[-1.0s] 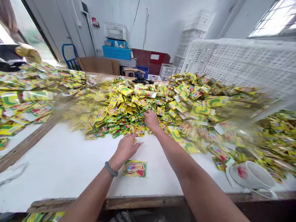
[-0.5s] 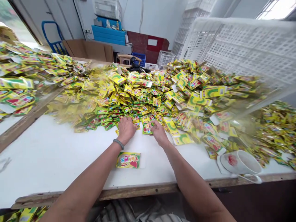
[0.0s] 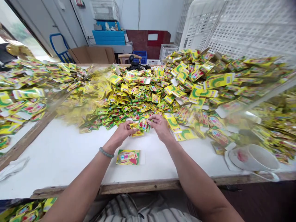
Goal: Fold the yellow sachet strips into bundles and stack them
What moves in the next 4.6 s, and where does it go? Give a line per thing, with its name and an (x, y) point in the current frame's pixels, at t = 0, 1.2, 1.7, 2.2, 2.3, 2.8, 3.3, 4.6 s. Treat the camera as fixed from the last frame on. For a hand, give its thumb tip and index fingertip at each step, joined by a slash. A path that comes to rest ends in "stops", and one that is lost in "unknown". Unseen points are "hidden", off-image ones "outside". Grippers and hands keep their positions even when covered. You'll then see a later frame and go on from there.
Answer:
yellow printed carton with white flap: (128, 158) (128, 158) (132, 133) (134, 134) (135, 135) (137, 133) (137, 132) (137, 128)
bunch of small yellow-green sachets: (140, 126) (147, 122) (149, 117) (147, 123) (146, 124) (145, 123) hidden hidden
left hand: (141, 131)/(137, 125) (134, 155)/(133, 142) (136, 131)/(130, 131) (139, 130)/(133, 129) (140, 131)/(135, 130) (142, 129)/(138, 126) (139, 126)/(138, 124) (138, 124)/(137, 118)
right hand: (146, 120)/(149, 120) (145, 119)/(150, 123) (151, 115)/(153, 117) unknown

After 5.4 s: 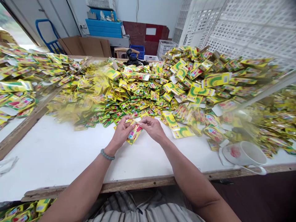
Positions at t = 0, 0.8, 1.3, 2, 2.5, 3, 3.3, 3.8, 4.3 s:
yellow printed carton with white flap: (170, 119) (170, 119) (170, 119) (169, 115) (162, 125) (151, 145) stops
bunch of small yellow-green sachets: hidden hidden hidden hidden hidden hidden (132, 126) (136, 120) (139, 123)
right hand: (137, 122)/(139, 124) (140, 123)/(139, 123) (140, 126)/(136, 124) (162, 115)/(169, 111) (141, 121)/(142, 117) (139, 124)/(137, 118) (138, 129)/(132, 120) (142, 119)/(138, 117) (143, 118)/(147, 114)

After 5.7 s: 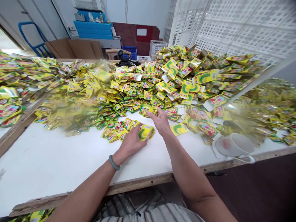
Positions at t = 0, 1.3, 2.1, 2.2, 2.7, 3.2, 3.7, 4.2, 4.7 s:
yellow printed carton with white flap: (146, 132) (131, 136) (128, 136) (128, 136) (129, 131) (128, 130) (131, 128) (130, 129) (127, 129)
bunch of small yellow-green sachets: (149, 111) (142, 123) (136, 121) (136, 120) hidden hidden hidden hidden hidden
left hand: (145, 140)/(143, 126) (136, 130)/(132, 124) (137, 129)/(135, 126) (137, 129)/(134, 127) (135, 126)/(132, 122) (134, 124)/(127, 118) (137, 127)/(132, 116) (137, 127)/(133, 118) (133, 123)/(129, 117)
right hand: (146, 111)/(147, 109) (141, 122)/(144, 123) (135, 120)/(141, 119) (135, 119)/(141, 119) (135, 118)/(136, 123) (132, 123)/(133, 124) (135, 120)/(138, 121) (134, 121)/(137, 119) (133, 121)/(136, 124)

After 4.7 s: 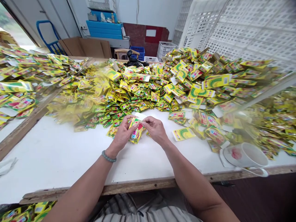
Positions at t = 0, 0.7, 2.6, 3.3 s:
left hand: (140, 124)/(135, 118) (143, 129)/(135, 120) unknown
right hand: (140, 122)/(141, 124) (139, 124)/(141, 125) (142, 134)/(142, 127) (142, 127)/(145, 128)

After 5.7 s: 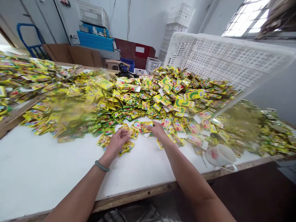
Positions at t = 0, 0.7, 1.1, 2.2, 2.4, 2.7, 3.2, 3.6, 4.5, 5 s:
yellow printed carton with white flap: hidden (132, 131) (131, 134) (133, 138) (134, 138) (131, 138) (132, 138) (134, 143) (134, 140) (133, 139)
bunch of small yellow-green sachets: (125, 131) (138, 128) (147, 126) (147, 130) (146, 131) (143, 130) (143, 129) (142, 127) hidden hidden
left hand: (133, 135)/(128, 132) (130, 136)/(132, 128) (131, 134)/(126, 133) (133, 135)/(128, 134) (134, 136)/(130, 134) (137, 141)/(133, 139) (137, 140)/(134, 139) (140, 141)/(139, 134) (141, 141)/(138, 135) (139, 140)/(135, 134)

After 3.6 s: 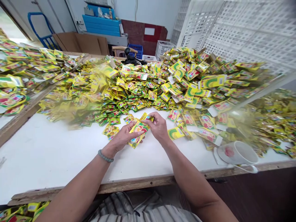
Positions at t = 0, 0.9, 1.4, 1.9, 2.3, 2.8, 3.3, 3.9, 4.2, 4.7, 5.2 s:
yellow printed carton with white flap: (138, 134) (138, 131) (137, 130) (137, 129) (135, 126) (134, 128) (136, 130) (137, 132) (137, 132) (136, 133) (133, 128)
left hand: (144, 132)/(143, 126) (145, 133)/(142, 126) (143, 132)/(139, 125) (143, 129)/(139, 124) (141, 126)/(133, 113) (140, 125)/(134, 117) (141, 126)/(132, 118) (142, 128)/(138, 120) (140, 129)/(140, 121) (138, 127)/(139, 121) (135, 120)/(133, 115)
right hand: (143, 118)/(148, 119) (145, 118)/(145, 121) (142, 121)/(141, 124) (141, 123)/(140, 123) (144, 118)/(144, 118) (141, 121)/(142, 123) (142, 120)/(141, 124) (142, 123)/(142, 123) (143, 124)/(144, 125) (144, 126)/(141, 128) (138, 123)/(137, 118)

